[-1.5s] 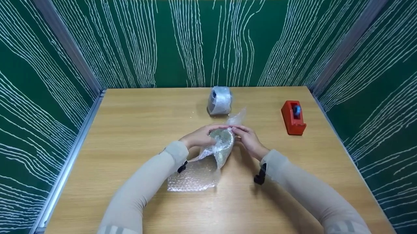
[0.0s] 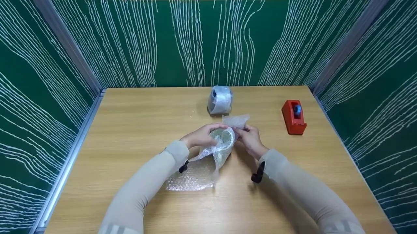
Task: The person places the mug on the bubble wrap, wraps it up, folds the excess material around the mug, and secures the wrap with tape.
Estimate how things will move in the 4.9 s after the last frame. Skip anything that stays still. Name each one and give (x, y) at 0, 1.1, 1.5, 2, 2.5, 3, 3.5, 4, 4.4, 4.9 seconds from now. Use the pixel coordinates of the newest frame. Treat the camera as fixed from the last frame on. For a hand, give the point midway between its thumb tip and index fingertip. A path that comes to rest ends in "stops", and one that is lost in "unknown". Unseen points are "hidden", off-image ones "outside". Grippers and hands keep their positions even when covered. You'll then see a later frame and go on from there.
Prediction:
pale green mug in bubble wrap: (220, 144) (220, 143) (220, 143) (219, 144) (219, 144) (219, 144) (220, 144) (220, 144) (221, 140) (219, 133)
left hand: (231, 134) (225, 132) (225, 131) (224, 132) (224, 132) (225, 132) (225, 132) (223, 132) (221, 133) (222, 127)
right hand: (242, 126) (238, 127) (238, 128) (236, 129) (233, 132) (234, 130) (235, 129) (234, 130) (232, 125) (228, 118)

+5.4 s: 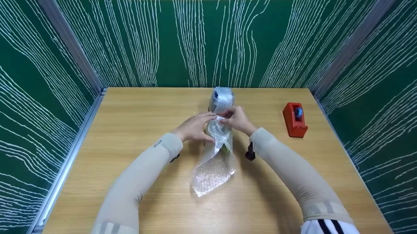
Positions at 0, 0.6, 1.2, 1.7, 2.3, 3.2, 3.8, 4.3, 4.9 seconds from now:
right hand: (229, 118) (233, 126) (233, 136) (232, 134) (231, 132) (240, 143) (239, 163) (231, 161) (232, 152)

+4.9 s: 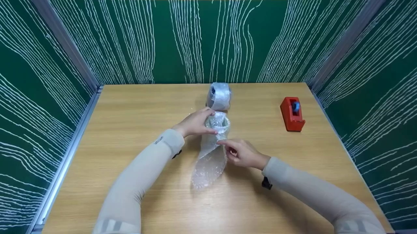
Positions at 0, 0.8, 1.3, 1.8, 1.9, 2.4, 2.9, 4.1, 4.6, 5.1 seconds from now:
right hand: (230, 147) (226, 146) (227, 154) (223, 160) (223, 159) (224, 163) (222, 163) (231, 143) (233, 138) (231, 133)

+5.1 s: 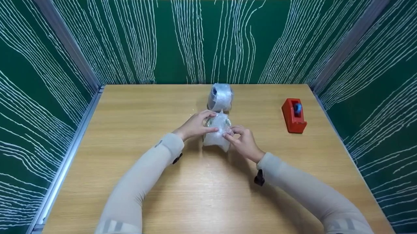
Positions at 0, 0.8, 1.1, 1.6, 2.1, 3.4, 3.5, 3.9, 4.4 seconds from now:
left hand: (227, 120) (228, 117) (226, 118) (226, 118) (229, 118) (235, 126) stops
right hand: (233, 134) (233, 122) (233, 120) (233, 119) (233, 117) (249, 120) (254, 119) (272, 113) (292, 110)

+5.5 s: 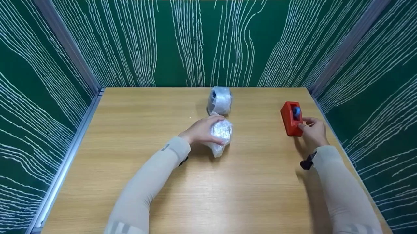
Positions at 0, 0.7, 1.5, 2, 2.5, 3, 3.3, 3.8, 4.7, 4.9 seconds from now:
right hand: (309, 121) (310, 122) (312, 121) (312, 125) (312, 131) (310, 130) (309, 129) (308, 128) stops

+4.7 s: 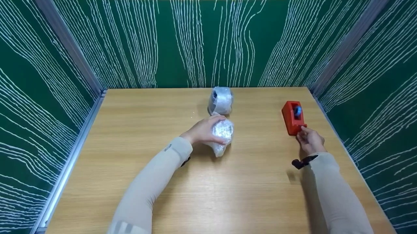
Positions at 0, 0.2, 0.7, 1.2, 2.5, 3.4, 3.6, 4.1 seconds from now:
strip of clear tape: (302, 128) (302, 128) (302, 128) (299, 128) (270, 120) (245, 122) (239, 121) (228, 123)
right hand: (311, 124) (311, 125) (312, 124) (305, 124) (276, 119) (253, 123) (248, 122) (239, 124)

